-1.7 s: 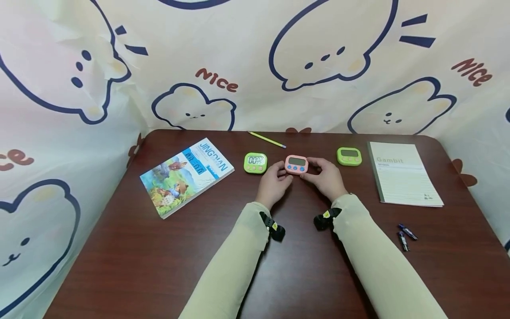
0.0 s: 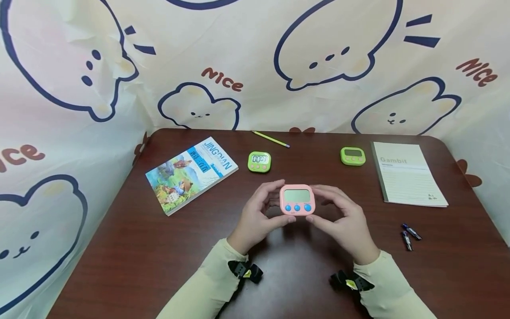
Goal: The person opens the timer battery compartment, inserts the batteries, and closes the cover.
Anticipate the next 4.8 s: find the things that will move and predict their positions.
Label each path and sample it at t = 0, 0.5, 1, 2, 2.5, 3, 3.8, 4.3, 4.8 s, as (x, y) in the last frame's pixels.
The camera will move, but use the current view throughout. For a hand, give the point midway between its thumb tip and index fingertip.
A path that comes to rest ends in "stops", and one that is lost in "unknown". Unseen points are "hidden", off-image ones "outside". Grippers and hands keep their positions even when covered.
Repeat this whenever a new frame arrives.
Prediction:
pink digital timer: (297, 200) (302, 203) (306, 206) (300, 210) (300, 205) (303, 204) (302, 200) (303, 205) (303, 199)
pink battery cover: hidden hidden hidden hidden (299, 219) (303, 217) (312, 208) (317, 205) (312, 189)
left hand: (285, 200) (290, 203) (297, 210) (297, 210) (290, 203) (287, 203) (278, 200) (286, 202) (279, 197)
right hand: (303, 204) (308, 205) (307, 207) (295, 212) (301, 209) (306, 205) (313, 203) (307, 207) (315, 202)

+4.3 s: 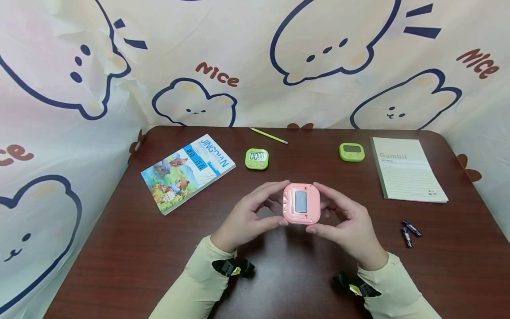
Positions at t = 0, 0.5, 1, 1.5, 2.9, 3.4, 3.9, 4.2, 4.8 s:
pink digital timer: (301, 204) (301, 197) (300, 198) (296, 198) (296, 220) (300, 214) (290, 203) stops
pink battery cover: (316, 204) (310, 187) (301, 184) (296, 184) (296, 206) (300, 199) (324, 187) (322, 194) (323, 203)
left hand: (284, 201) (276, 196) (278, 197) (279, 195) (290, 210) (294, 207) (285, 203) stops
right hand: (306, 206) (314, 200) (313, 199) (303, 200) (291, 208) (302, 199) (327, 184) (320, 195) (323, 204)

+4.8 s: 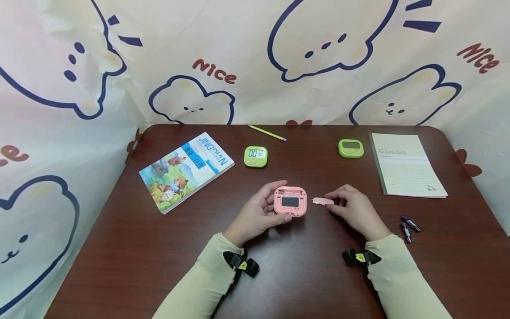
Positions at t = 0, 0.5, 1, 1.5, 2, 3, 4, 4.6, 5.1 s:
small black and blue battery: (411, 223) (410, 223) (409, 223) (416, 211) (379, 199) (293, 196) stops
right hand: (322, 202) (364, 210) (408, 219) (408, 212) (371, 198) (300, 191) (302, 193) (313, 209) (317, 207)

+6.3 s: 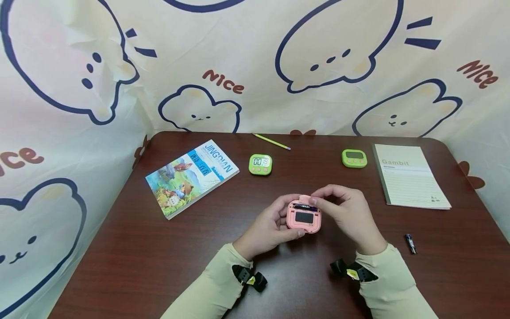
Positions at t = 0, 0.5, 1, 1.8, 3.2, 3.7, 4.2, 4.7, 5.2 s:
pink digital timer: (304, 217) (302, 215) (300, 213) (294, 207) (296, 203) (298, 203) (297, 202) (295, 201) (292, 200)
pink battery cover: (305, 199) (300, 203) (298, 201) (294, 197) (299, 191) (300, 191) hidden hidden hidden
left hand: (299, 215) (298, 214) (296, 211) (289, 207) (288, 206) (288, 205) (283, 202) (279, 200) (277, 194)
right hand: (306, 198) (298, 200) (297, 200) (291, 209) (291, 201) stops

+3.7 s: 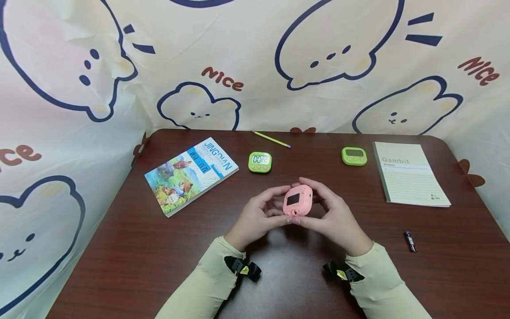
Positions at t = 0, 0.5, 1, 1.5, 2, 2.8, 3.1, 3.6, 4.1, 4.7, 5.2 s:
pink digital timer: (297, 201) (297, 200) (294, 199) (292, 198) (295, 194) (307, 171) (307, 164) stops
left hand: (288, 203) (282, 200) (278, 197) (277, 192) (283, 196) (295, 170) (295, 165) (295, 165) (294, 166) (333, 162) (340, 163)
right hand: (291, 199) (291, 199) (295, 196) (292, 198) (296, 195) (308, 171) (308, 164) (309, 164) (315, 163) (356, 152) (358, 158)

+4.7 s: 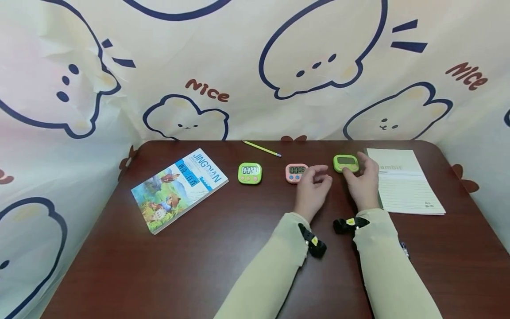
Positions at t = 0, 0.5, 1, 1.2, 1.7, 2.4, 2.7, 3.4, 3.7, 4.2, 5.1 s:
green digital timer: (346, 163) (342, 167) (334, 189) (328, 203) (313, 221) (302, 228) (297, 228) (301, 228) (302, 228) (300, 213) (291, 217)
left hand: (323, 171) (331, 171) (322, 191) (314, 202) (301, 222) (289, 228) (285, 227) (287, 228) (291, 232) (286, 216) (283, 215)
right hand: (347, 160) (350, 166) (338, 190) (331, 203) (316, 223) (303, 230) (300, 230) (298, 228) (296, 226) (292, 213) (286, 216)

